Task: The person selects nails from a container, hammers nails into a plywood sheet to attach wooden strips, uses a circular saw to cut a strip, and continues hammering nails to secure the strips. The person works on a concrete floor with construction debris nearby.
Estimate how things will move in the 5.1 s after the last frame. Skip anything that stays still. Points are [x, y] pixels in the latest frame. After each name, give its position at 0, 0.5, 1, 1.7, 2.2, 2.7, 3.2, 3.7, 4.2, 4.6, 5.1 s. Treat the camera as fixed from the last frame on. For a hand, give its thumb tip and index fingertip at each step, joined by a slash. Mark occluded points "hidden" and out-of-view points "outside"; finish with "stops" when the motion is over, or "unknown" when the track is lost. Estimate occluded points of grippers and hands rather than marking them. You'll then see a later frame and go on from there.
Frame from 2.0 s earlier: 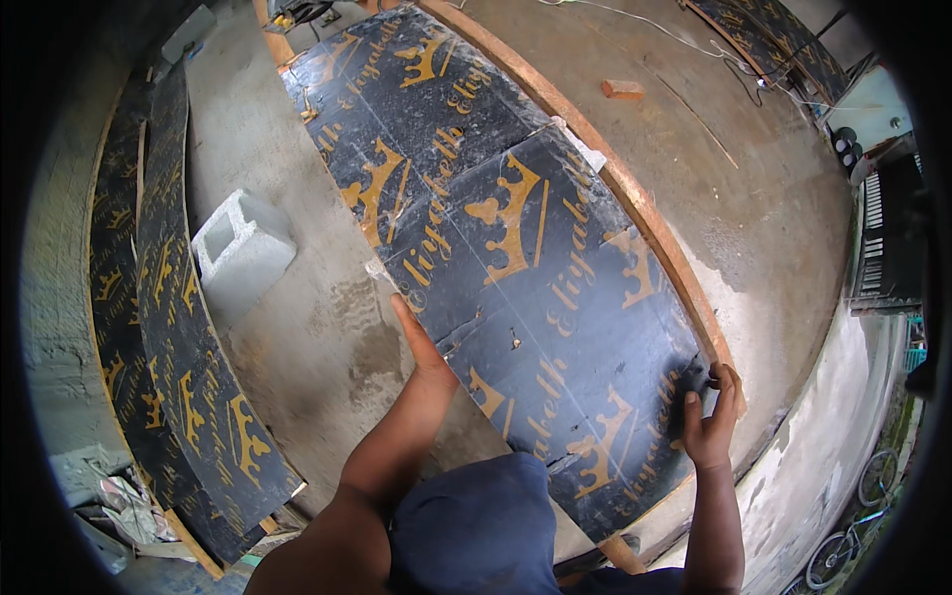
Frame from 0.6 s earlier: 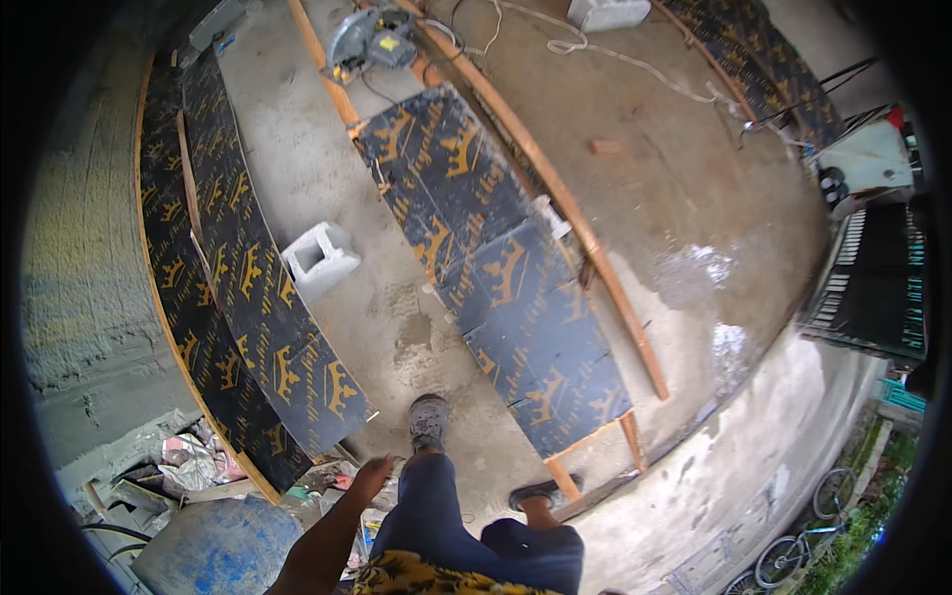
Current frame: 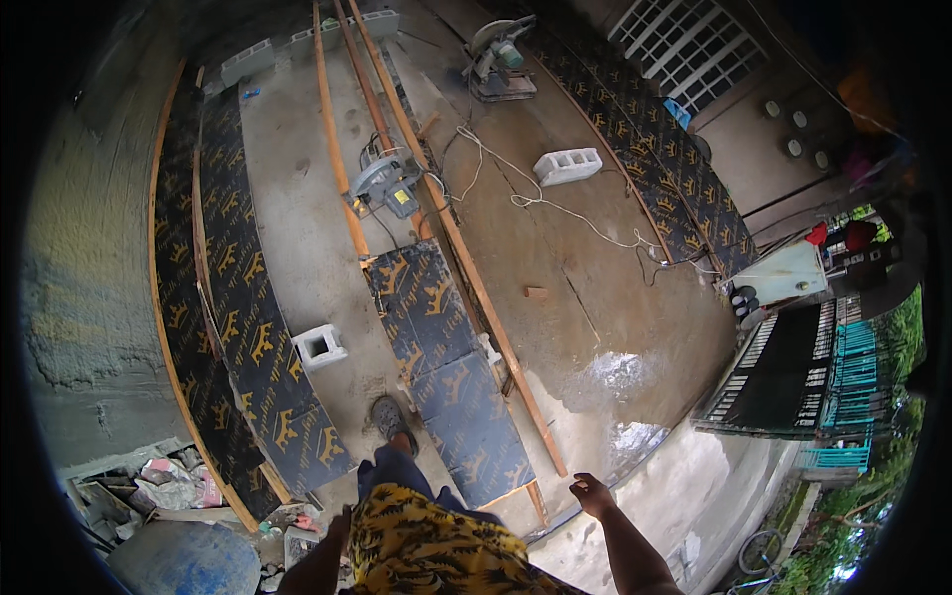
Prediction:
grey circular saw: [385, 184] [385, 184] [385, 184] [385, 184] [385, 184] [390, 193] [434, 94] [416, 140] [423, 218] [424, 234] [396, 222]
left hand: [351, 502]/[356, 521] [326, 402]/[317, 393] [555, 496]/[558, 506] [559, 351]/[564, 366] [559, 298]/[549, 317] [561, 229]/[559, 253] [460, 191]/[440, 192] [516, 181]/[514, 191] [517, 228]/[511, 245] [486, 241]/[469, 260] [425, 221]/[415, 238]
right hand: [576, 494]/[583, 484] [619, 452]/[626, 446] [500, 201]/[493, 199] [451, 239]/[445, 235] [432, 194]/[421, 181] [411, 195]/[400, 196] [467, 70]/[447, 76] [445, 114]/[426, 122] [447, 201]/[438, 214] [459, 220]/[453, 234] [436, 211]/[433, 224]

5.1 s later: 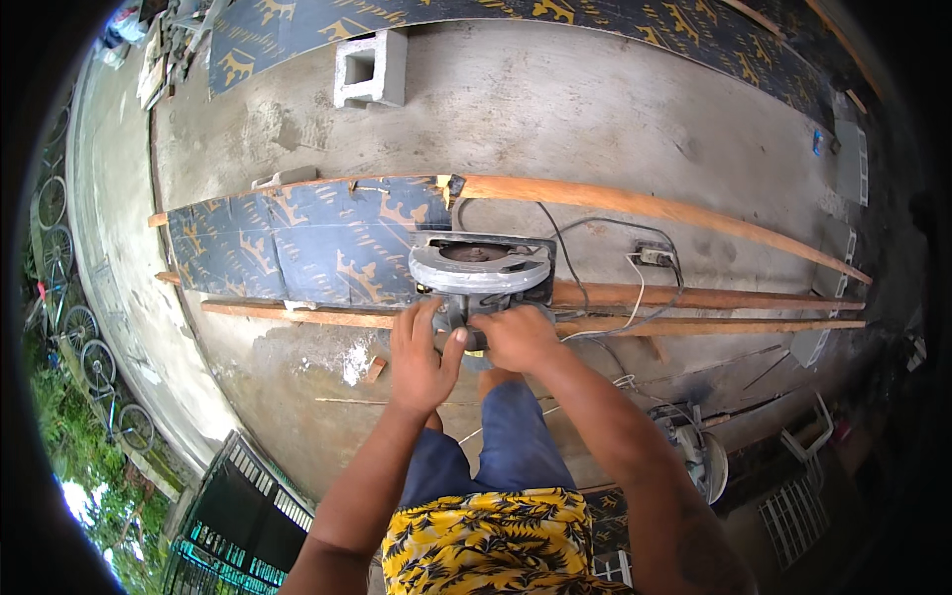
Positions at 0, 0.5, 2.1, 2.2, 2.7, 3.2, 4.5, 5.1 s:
grey circular saw: [479, 286] [486, 279] [493, 271] [494, 271] [493, 268] [489, 264] stops
left hand: [459, 336]/[437, 303] [455, 359]/[428, 332] [448, 313]/[435, 301] [448, 312]/[434, 300] [448, 308]/[435, 298] stops
right hand: [494, 344]/[478, 326] [505, 336]/[487, 317] [503, 324]/[500, 318] [500, 323]/[498, 317] [499, 321]/[498, 318] [497, 320]/[494, 313] stops

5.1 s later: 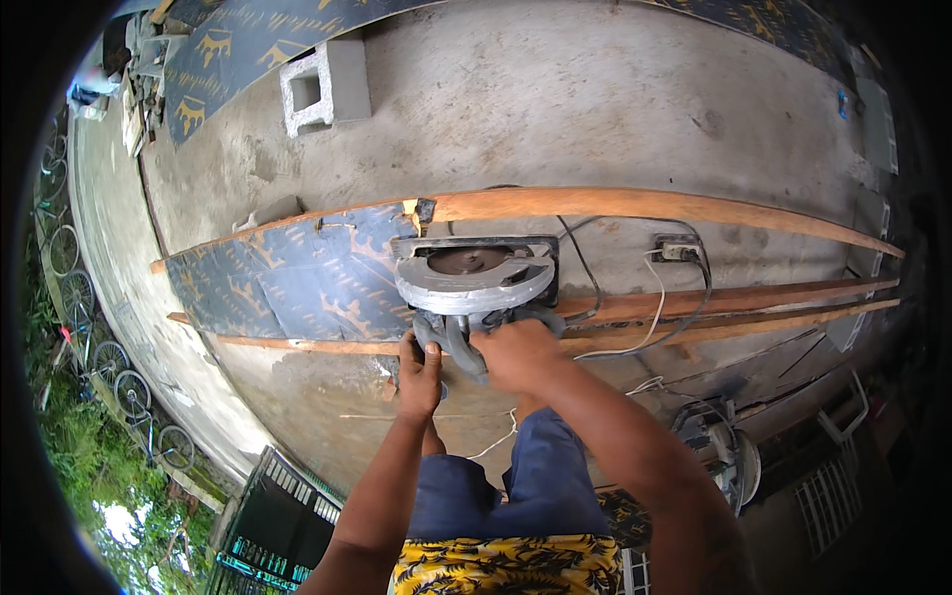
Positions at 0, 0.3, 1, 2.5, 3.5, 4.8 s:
grey circular saw: [474, 293] [481, 288] [476, 287] [468, 295] [459, 293] [445, 295]
right hand: [493, 359]/[486, 347] [502, 358]/[494, 345] [503, 364]/[494, 345] [494, 368]/[486, 347] [488, 366]/[481, 344] [469, 374]/[465, 347]

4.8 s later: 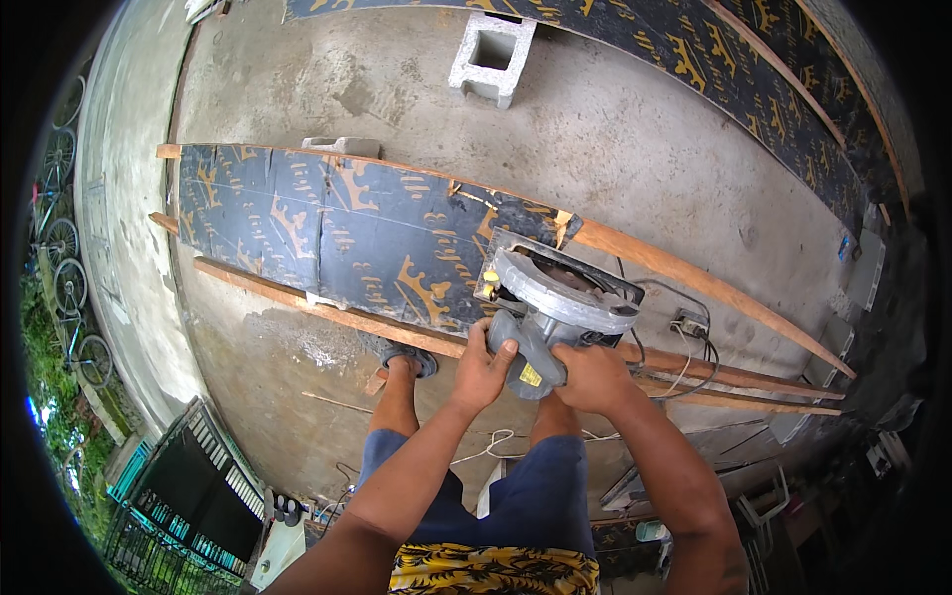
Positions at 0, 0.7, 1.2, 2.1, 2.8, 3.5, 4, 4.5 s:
grey circular saw: [556, 306] [553, 304] [551, 303] [543, 300] [537, 297] [533, 296] [527, 293] [517, 290]
left hand: [519, 341]/[495, 322] [511, 339]/[490, 321] [508, 339]/[488, 320] [507, 337]/[483, 317] [505, 336]/[480, 317] [503, 335]/[479, 316] [495, 333]/[471, 314] [481, 329]/[461, 308]
right hand: [559, 385]/[558, 360] [555, 385]/[552, 359] [552, 384]/[550, 357] [552, 377]/[547, 354] [550, 372]/[547, 354] [548, 371]/[544, 352] [542, 370]/[537, 352] [531, 369]/[526, 347]

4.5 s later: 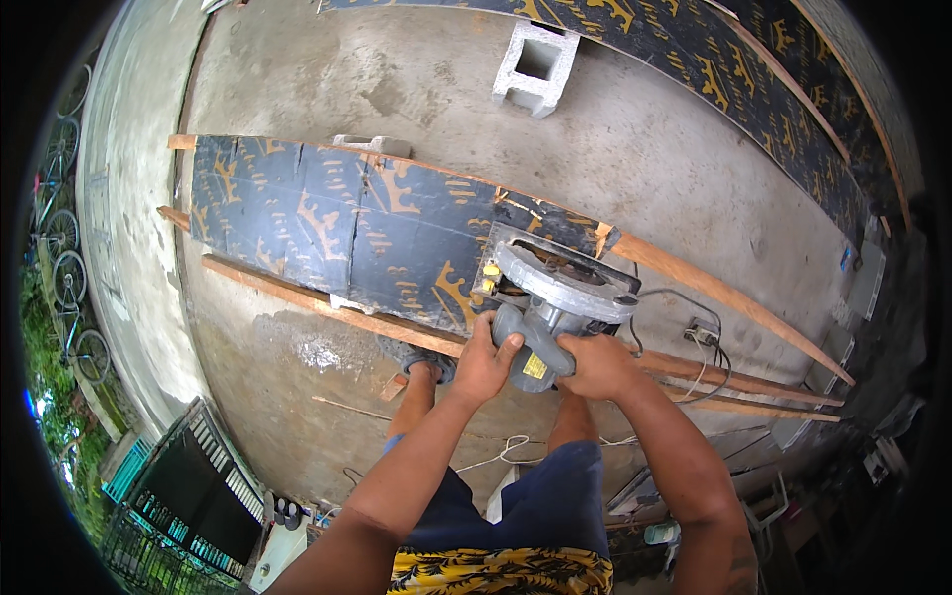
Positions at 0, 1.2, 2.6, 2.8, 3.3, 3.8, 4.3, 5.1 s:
grey circular saw: [555, 297] [512, 282] [460, 266] [457, 265] [434, 260] [417, 253] [418, 256] [411, 255]
left hand: [522, 335]/[496, 314] [479, 318]/[457, 300] [431, 299]/[412, 284] [425, 297]/[407, 283] [404, 290]/[389, 277] [391, 286]/[375, 273] [385, 286]/[371, 273] [383, 286]/[368, 268]
right hand: [568, 375]/[562, 353] [524, 362]/[523, 334] [480, 339]/[476, 318] [474, 338]/[471, 316] [449, 329]/[449, 310] [435, 323]/[433, 303] [428, 324]/[430, 303] [430, 315]/[426, 292]

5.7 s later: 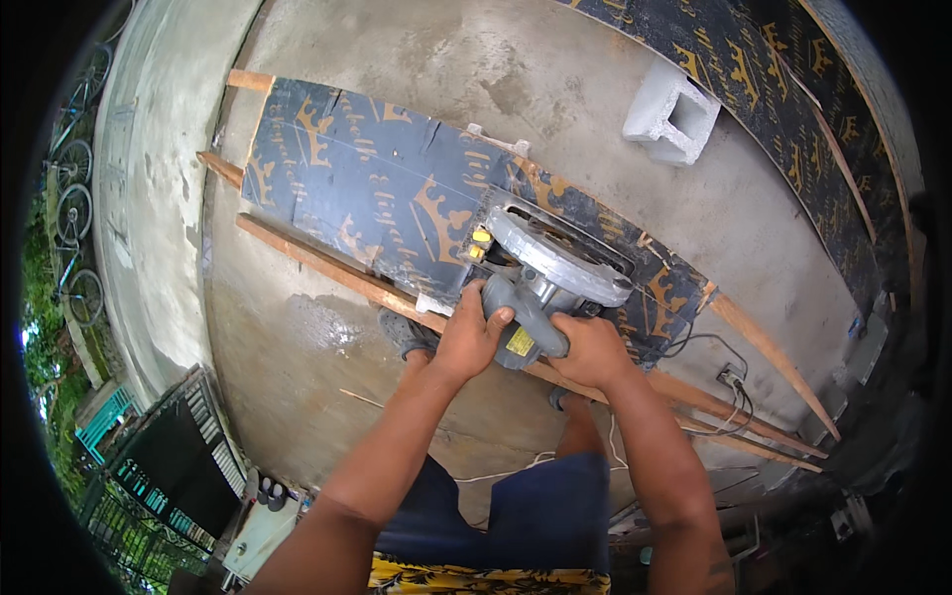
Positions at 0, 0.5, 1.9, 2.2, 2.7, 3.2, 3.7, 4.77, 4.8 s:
grey circular saw: [547, 274] [543, 270] [522, 261] [516, 257] [507, 251] [491, 243] [478, 237] [457, 234] [456, 235]
right hand: [552, 349]/[550, 325] [550, 346]/[547, 320] [526, 335]/[527, 316] [520, 333]/[521, 314] [507, 329]/[511, 307] [493, 321]/[497, 300] [481, 315]/[486, 293] [450, 297]/[453, 272] [450, 296]/[453, 271]

